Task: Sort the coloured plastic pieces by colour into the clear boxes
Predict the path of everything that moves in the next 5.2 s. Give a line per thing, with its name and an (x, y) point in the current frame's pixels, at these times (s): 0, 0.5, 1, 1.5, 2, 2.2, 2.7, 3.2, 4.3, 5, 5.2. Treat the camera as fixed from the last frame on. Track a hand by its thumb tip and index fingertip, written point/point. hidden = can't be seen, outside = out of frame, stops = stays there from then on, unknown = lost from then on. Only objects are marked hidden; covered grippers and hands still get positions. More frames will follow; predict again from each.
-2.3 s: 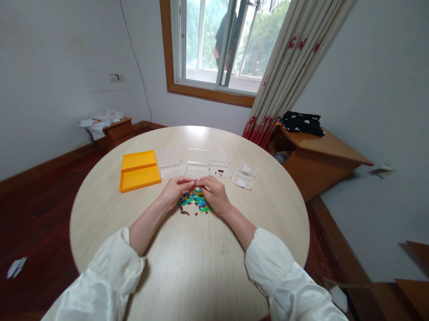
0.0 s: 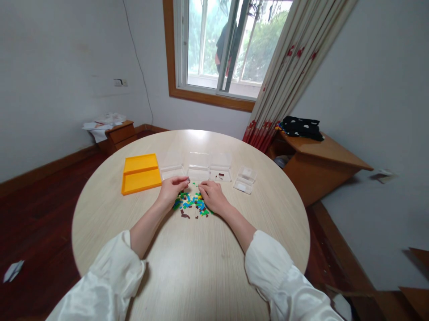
small brown plastic piece: (189, 180) (191, 181) (192, 181) (192, 181) (192, 181) (193, 181) (195, 184) stops
tiny brown plastic piece: (200, 185) (207, 185) (209, 185) (208, 186) (209, 184) (205, 183) (200, 186) (198, 185) (198, 185) hidden hidden
left hand: (193, 182)/(189, 179) (196, 184)/(193, 180) (196, 184)/(193, 180) (196, 183)/(193, 180) (197, 184)/(193, 180) (197, 185)/(194, 181) (199, 188)/(197, 184) stops
right hand: (199, 189)/(196, 190) (209, 187)/(204, 189) (212, 188)/(207, 188) (211, 188)/(207, 190) (212, 185)/(208, 187) (208, 184)/(204, 186) (200, 187)/(199, 187) stops

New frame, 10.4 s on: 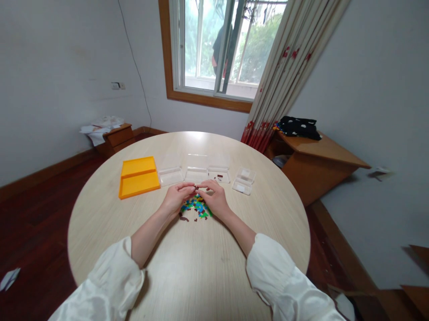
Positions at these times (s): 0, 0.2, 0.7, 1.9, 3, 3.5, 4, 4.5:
small brown plastic piece: (196, 187) (196, 187) (222, 171) (221, 173) (220, 175) (220, 175) hidden hidden
tiny brown plastic piece: hidden hidden hidden hidden (196, 189) (200, 184) (215, 178) hidden
right hand: (197, 189)/(195, 188) (197, 189)/(196, 188) (223, 174)/(221, 171) (221, 174)/(219, 172) (199, 191)/(194, 190) (202, 187)/(196, 186) (215, 178)/(213, 177) (210, 180)/(207, 177)

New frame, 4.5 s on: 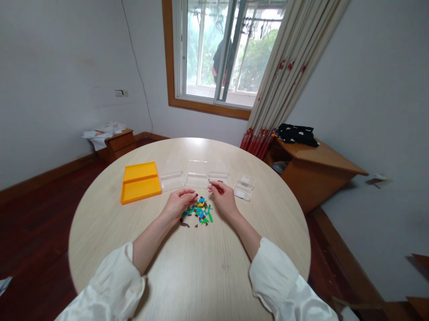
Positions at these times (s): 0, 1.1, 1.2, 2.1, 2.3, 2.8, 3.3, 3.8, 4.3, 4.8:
left hand: (199, 194)/(194, 193) (199, 194)/(195, 195) (198, 193)/(194, 194) (187, 185)/(185, 186) (187, 185)/(185, 186) (187, 185)/(184, 186) (185, 184)/(183, 186) (182, 183)/(180, 184) (177, 182)/(176, 184) (178, 183)/(176, 185)
right hand: (211, 186)/(208, 183) (221, 182)/(221, 177) (221, 182)/(220, 177) (208, 198)/(200, 199) (208, 199)/(199, 199) (211, 200)/(201, 204) (200, 203)/(194, 202) (198, 205)/(195, 205) (208, 197)/(204, 198) (212, 202)/(206, 204)

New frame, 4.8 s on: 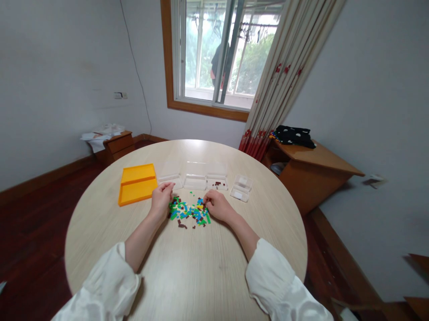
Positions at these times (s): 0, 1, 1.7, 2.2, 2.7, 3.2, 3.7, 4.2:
dark brown plastic brick: (204, 203) (203, 205) (201, 201) (206, 194) (205, 195) (205, 195) (203, 196) (199, 195)
dark brown plastic brick: (176, 195) (176, 195) (176, 195) (176, 195) (179, 199) (179, 198) (180, 194) (189, 193)
left hand: (176, 184)/(174, 186) (176, 183)/(175, 186) (177, 183)/(175, 186) (177, 187)/(177, 188) (179, 200)/(181, 199) (179, 201)/(181, 201) (181, 196)/(181, 196) (194, 196)/(189, 192)
right hand: (210, 203)/(204, 206) (207, 206)/(200, 207) (206, 205)/(198, 203) (209, 197)/(202, 191) (208, 198)/(201, 194) (207, 199)/(201, 194) (205, 198)/(200, 194) (200, 198)/(197, 195)

